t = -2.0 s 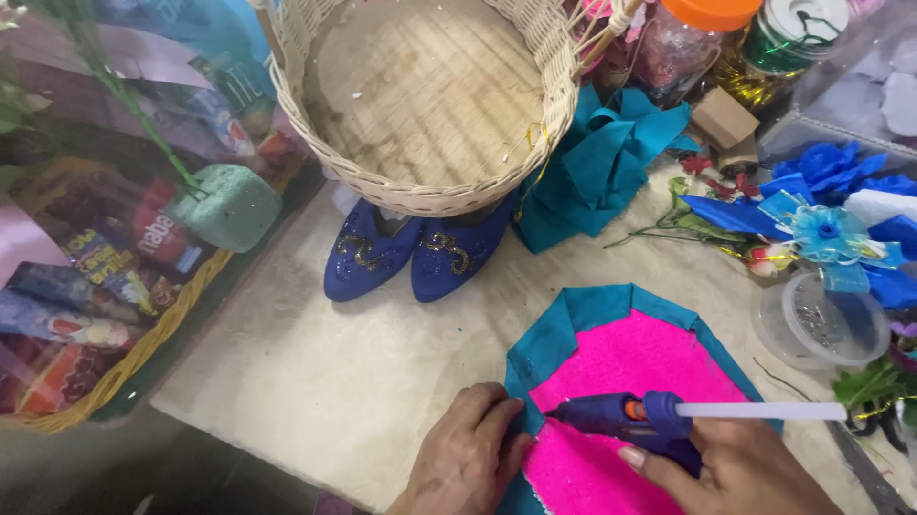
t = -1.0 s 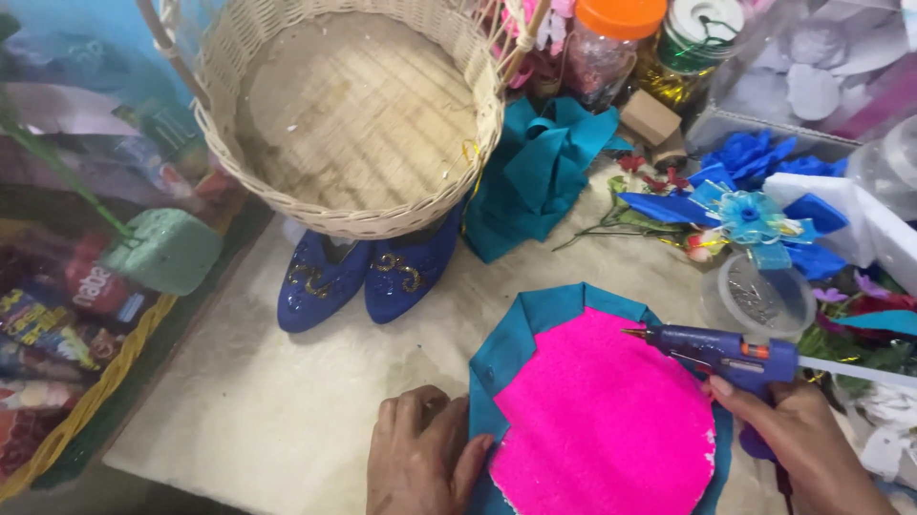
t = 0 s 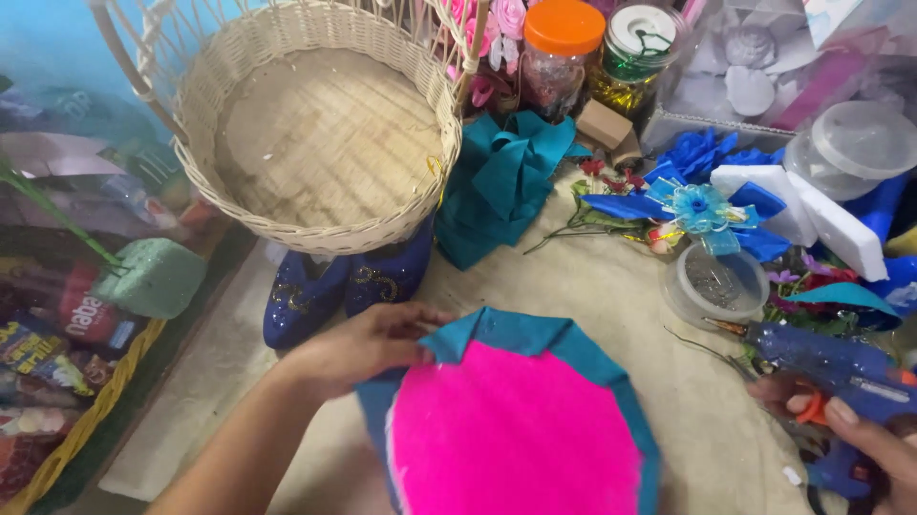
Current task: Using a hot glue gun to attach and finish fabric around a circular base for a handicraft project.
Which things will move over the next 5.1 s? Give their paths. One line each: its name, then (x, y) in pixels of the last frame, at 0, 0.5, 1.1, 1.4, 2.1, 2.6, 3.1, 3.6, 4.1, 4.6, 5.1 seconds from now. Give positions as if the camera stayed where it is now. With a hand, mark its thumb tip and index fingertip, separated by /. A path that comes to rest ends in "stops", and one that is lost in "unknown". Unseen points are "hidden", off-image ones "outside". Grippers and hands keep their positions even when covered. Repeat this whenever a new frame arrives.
blue hot glue gun: (853, 375) (819, 379) (573, 307) (547, 315) (542, 323) (551, 324) (555, 328) (552, 327) (552, 327) (570, 331) (574, 330)
pink circular base with teal fabric edge: (516, 436) (555, 413) (555, 404) (546, 399) (543, 386) (547, 389) (544, 386) (541, 385) (539, 385) (543, 388) (546, 389)
left hand: (432, 357)/(459, 326) (475, 316)/(482, 290) (441, 327)/(440, 325) (448, 327)/(447, 324) (454, 338)/(468, 332) (470, 352)/(473, 345) (450, 348)/(463, 340) (446, 346)/(463, 330) (444, 345)/(463, 330) (458, 345)/(478, 333) (476, 359)/(491, 344)
right hand: (824, 394)/(796, 399) (780, 398)/(750, 390) (569, 339)/(567, 332) (544, 341)/(547, 341) (536, 350)/(539, 326) (551, 354)/(544, 333) (554, 357)/(546, 338) (544, 353)/(538, 325) (547, 355)/(541, 331) (566, 361)/(584, 358) (572, 360)/(600, 365)

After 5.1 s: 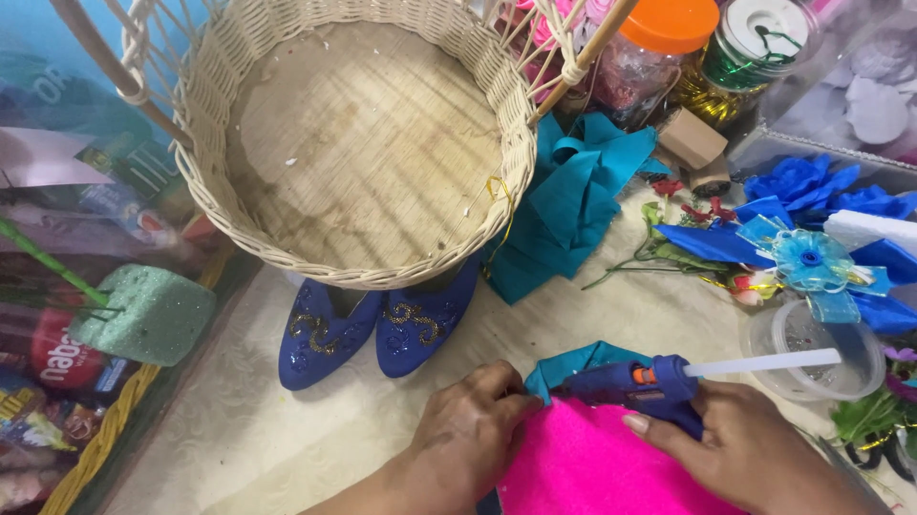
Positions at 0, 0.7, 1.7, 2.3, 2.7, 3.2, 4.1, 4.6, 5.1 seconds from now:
blue hot glue gun: (638, 386) (634, 375) (627, 443) (602, 473) (611, 463) (620, 456) (671, 426) (635, 426) (628, 459)
left hand: (525, 417)/(544, 400) (501, 438)/(510, 415) (484, 430)/(507, 435) (482, 427)/(500, 430) (484, 423)/(513, 408) (487, 422)/(514, 399) (499, 433)/(519, 437) (502, 452)/(503, 466) (494, 471)/(485, 483)
right hand: (636, 426)/(666, 432) (629, 412)/(658, 427) (634, 496)/(639, 445) (592, 489)/(618, 472) (588, 484)/(617, 476) (599, 474)/(630, 466) (650, 450)/(669, 439) (622, 454)/(634, 427) (618, 497)/(657, 486)

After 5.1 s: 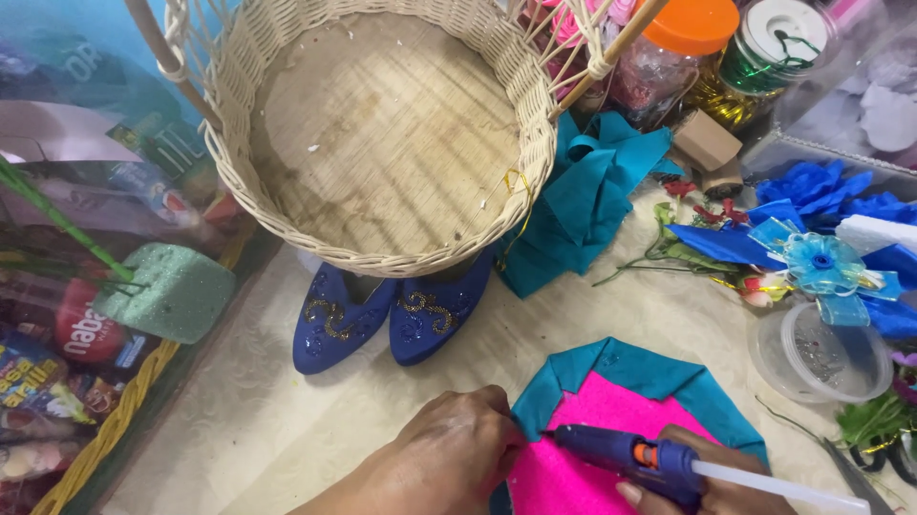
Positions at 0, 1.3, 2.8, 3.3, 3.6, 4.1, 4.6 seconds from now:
blue hot glue gun: (635, 456) (720, 424) outside outside (781, 422) (692, 385) (698, 381)
pink circular base with teal fabric edge: (628, 463) (633, 481) (611, 483) (655, 491) (643, 484) (636, 468) (635, 460)
left hand: (504, 463)/(495, 474) (516, 426)/(521, 425) (559, 367)/(574, 331) (636, 344)/(637, 320) (562, 374)/(568, 357) (563, 362)/(568, 360) (569, 356)/(573, 354)
right hand: (624, 493)/(663, 483) (704, 459)/(719, 446) outside outside/(856, 512) (761, 460)/(748, 425) (683, 422)/(686, 435) (689, 417)/(672, 390)

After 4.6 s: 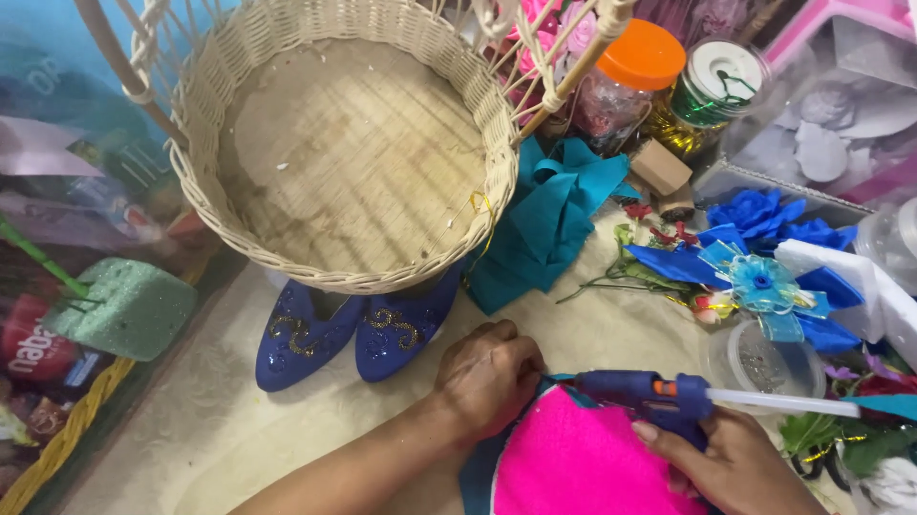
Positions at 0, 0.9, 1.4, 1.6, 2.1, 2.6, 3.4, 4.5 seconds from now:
blue hot glue gun: (652, 395) (648, 424) (661, 435) (655, 437) (649, 396) (638, 397) (648, 397) (667, 395)
left hand: (533, 371)/(537, 369) (526, 369)/(534, 371) (525, 369)/(533, 371) (527, 370)/(534, 369) (523, 374)/(521, 373) (523, 391)/(518, 381) (530, 394)/(539, 381) (535, 406)/(568, 374)
right hand: (643, 430)/(629, 404) (634, 451)/(641, 408) (650, 465)/(653, 415) (646, 468)/(654, 416) (640, 431)/(635, 410) (628, 432)/(638, 431) (636, 429)/(630, 417) (653, 427)/(650, 436)

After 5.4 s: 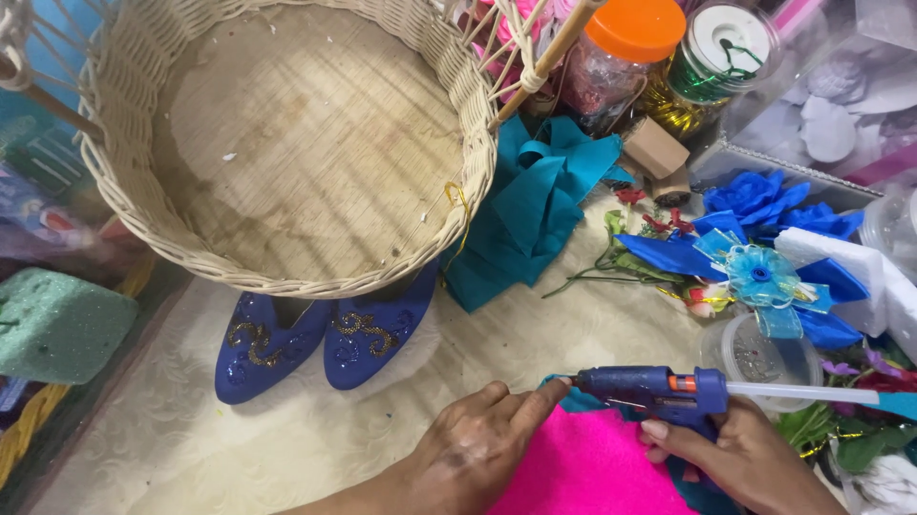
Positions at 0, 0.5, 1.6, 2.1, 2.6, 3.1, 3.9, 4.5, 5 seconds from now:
blue hot glue gun: (663, 392) (641, 392) (648, 395) (646, 393) (640, 393) (635, 394) (752, 415) (761, 483) outside
pink circular base with teal fabric edge: (590, 478) (589, 478) (587, 477) (584, 479) (588, 479) (586, 482) outside outside outside
left hand: (515, 423)/(559, 379) (506, 416)/(558, 372) (505, 432)/(550, 373) (509, 425)/(548, 373) (508, 423)/(549, 376) (507, 422)/(548, 382) (478, 477)/(471, 440) (499, 482)/(481, 423) (511, 407)/(520, 400)
right hand: (646, 426)/(636, 425) (629, 428)/(647, 449) (638, 430)/(668, 464) (635, 426)/(660, 459) (627, 426)/(651, 455) (622, 426)/(647, 457) (733, 453)/(715, 428) (736, 507)/(725, 506) outside

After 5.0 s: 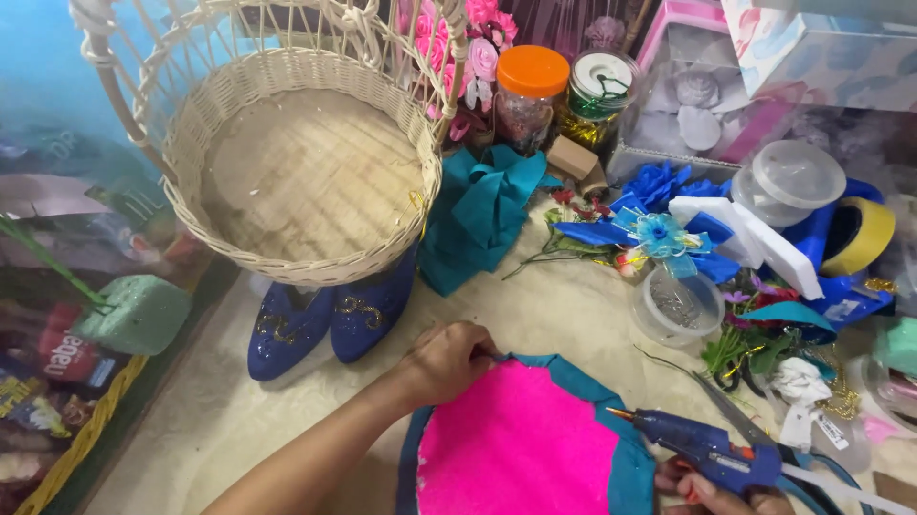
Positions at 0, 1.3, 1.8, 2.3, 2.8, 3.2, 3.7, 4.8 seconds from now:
blue hot glue gun: (709, 448) (622, 350) (620, 356) (601, 357) (632, 358) (619, 347) (617, 348) (636, 352)
pink circular base with teal fabric edge: (521, 448) (527, 419) stops
left hand: (485, 359)/(494, 357) (501, 338)/(510, 335) (500, 334)/(509, 334) (495, 330)/(510, 332) (499, 337)/(510, 336) (500, 335)/(510, 334) (497, 333)/(510, 333) (492, 334)/(507, 329)
right hand: (694, 481)/(683, 468) (611, 373)/(614, 399) (608, 379)/(617, 401) (592, 380)/(590, 357) (620, 380)/(622, 369) (608, 367)/(616, 391) (604, 371)/(607, 390) (624, 377)/(629, 402)

